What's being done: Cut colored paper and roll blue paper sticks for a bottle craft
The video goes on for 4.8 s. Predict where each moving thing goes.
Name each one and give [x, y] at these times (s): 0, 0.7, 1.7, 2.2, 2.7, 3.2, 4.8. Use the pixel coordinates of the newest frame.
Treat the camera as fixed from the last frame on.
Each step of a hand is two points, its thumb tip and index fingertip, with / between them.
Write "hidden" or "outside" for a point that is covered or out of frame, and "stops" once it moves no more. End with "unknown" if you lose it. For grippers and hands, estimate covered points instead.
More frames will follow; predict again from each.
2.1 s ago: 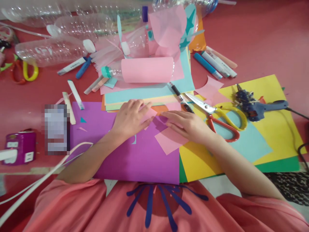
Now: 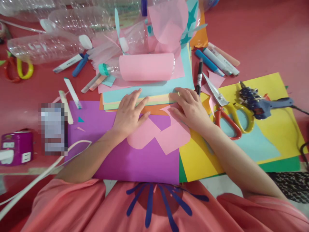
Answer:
light blue paper sheet: [151, 88] [151, 88] [151, 88] [151, 88] [151, 88] [156, 92] [161, 114]
bottle wrapped in pink paper: [142, 67] [142, 67] [142, 67] [142, 67] [142, 67] [138, 54] hidden
left hand: [147, 111]/[149, 99] [146, 110]/[148, 97] [147, 110]/[149, 98] [146, 110]/[149, 97] [149, 107]/[153, 94] [144, 97]/[151, 94] [153, 155]/[159, 150]
right hand: [171, 107]/[168, 98] [171, 107]/[168, 97] [171, 107]/[168, 98] [171, 108]/[169, 97] [163, 98]/[155, 92] [138, 83]/[131, 78] unknown

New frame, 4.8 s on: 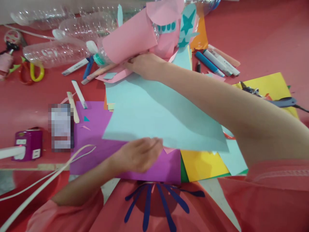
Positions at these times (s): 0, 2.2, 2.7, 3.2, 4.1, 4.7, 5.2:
light blue paper sheet: [162, 113] hidden [224, 132] [191, 142] [216, 141] [217, 147] [218, 162]
bottle wrapped in pink paper: hidden [120, 71] [121, 94] [124, 26] [122, 34] stops
left hand: [154, 152]/[160, 148] [141, 113]/[142, 108] [124, 105]/[122, 82] [127, 52]/[131, 28] [142, 106]/[138, 98] [141, 134]/[138, 125] [141, 133]/[138, 124]

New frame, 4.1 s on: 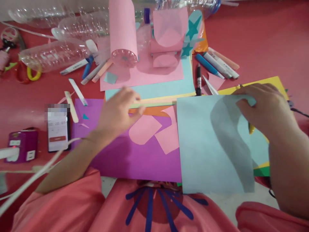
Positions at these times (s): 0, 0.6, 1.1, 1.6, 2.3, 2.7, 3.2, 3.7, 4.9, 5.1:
light blue paper sheet: [216, 143] [217, 150] [218, 164] [203, 140] [188, 138] stops
rounded pink paper cutout: [144, 130] [146, 129] [146, 129] [146, 129] [143, 118] [147, 108] [150, 108] stops
left hand: [142, 107]/[138, 99] [140, 135]/[137, 126] [140, 135]/[138, 126] [140, 134]/[137, 122] [133, 116]/[140, 110] [143, 108]/[148, 99] [152, 117]/[156, 103] [152, 118]/[155, 103] [150, 118]/[152, 107] [150, 117]/[152, 107]
right hand: [239, 98]/[230, 96] [199, 107]/[195, 105] [202, 126]/[198, 130] [203, 92]/[198, 95] [172, 98]/[163, 89] [158, 119]/[151, 110] [164, 113]/[162, 98] [169, 103]/[167, 95] [195, 76]/[198, 68] [196, 75]/[199, 66]

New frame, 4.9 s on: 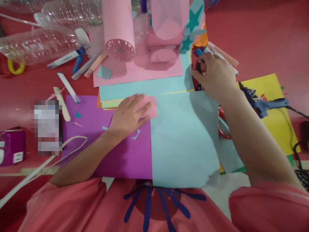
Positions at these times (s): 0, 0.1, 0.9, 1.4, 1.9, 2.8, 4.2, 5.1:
black pen: [199, 72] [199, 72] [248, 55] [187, 109] [177, 124] [179, 122] [183, 120] [160, 74]
left hand: [148, 116]/[150, 105] [148, 115]/[150, 104] [147, 114]/[151, 104] [146, 111]/[151, 104] [148, 112]/[150, 103] [150, 114]/[150, 105] [149, 113]/[150, 105] [144, 112]/[140, 98]
right hand: [195, 72]/[197, 64] [196, 71]/[199, 61] [256, 30]/[230, 26] [167, 100]/[158, 112] [158, 118]/[151, 115] [157, 122]/[159, 123] [159, 118]/[159, 119] [171, 100]/[169, 94]

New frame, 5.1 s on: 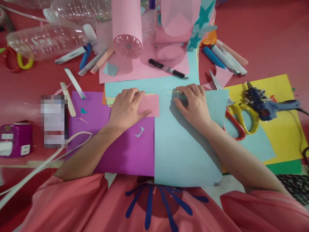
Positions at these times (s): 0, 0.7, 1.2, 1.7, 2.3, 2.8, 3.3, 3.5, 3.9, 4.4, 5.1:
light blue paper sheet: [189, 139] [206, 133] [220, 137] [198, 131] [182, 125] [179, 132] [177, 132] [178, 129] [175, 137] stops
rounded pink paper cutout: hidden [162, 142] [170, 144] [134, 101] stops
left hand: [148, 110]/[144, 95] [157, 122]/[154, 117] [157, 138]/[159, 141] [154, 111]/[155, 93] [160, 107]/[165, 114] [154, 110]/[161, 114] [141, 113]/[147, 110] [142, 112]/[144, 95] [156, 111]/[153, 93] [159, 115]/[158, 99] [159, 114]/[158, 98]
right hand: [176, 99]/[173, 92] [227, 92]/[217, 90] [247, 102]/[236, 97] [214, 86]/[207, 81] [155, 111]/[147, 80] [162, 118]/[160, 94] [171, 115]/[159, 105] [172, 104]/[163, 103] [167, 111]/[163, 103] [160, 101]/[168, 102] [161, 101]/[174, 101]

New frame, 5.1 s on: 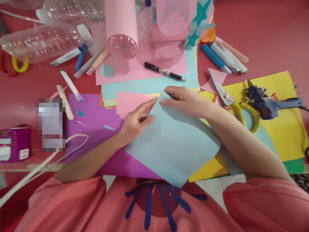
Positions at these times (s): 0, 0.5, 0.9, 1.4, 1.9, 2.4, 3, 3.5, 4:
light blue paper sheet: [174, 138] [174, 139] [174, 139] [175, 139] [176, 140] [176, 140] [176, 140] [177, 140] [174, 153]
left hand: [157, 116]/[156, 99] [158, 117]/[157, 100] [157, 117]/[157, 100] [157, 117]/[158, 101] [157, 117]/[159, 102] [157, 116]/[159, 102] [157, 115]/[158, 100] [156, 115]/[157, 99] [158, 114]/[145, 120]
right hand: [159, 102]/[172, 103] [161, 97]/[168, 101] [160, 97]/[167, 103] [163, 95]/[166, 102] [164, 95]/[167, 101] [164, 94]/[170, 97] [162, 95]/[172, 100] [164, 98]/[173, 102] [153, 113]/[161, 117]

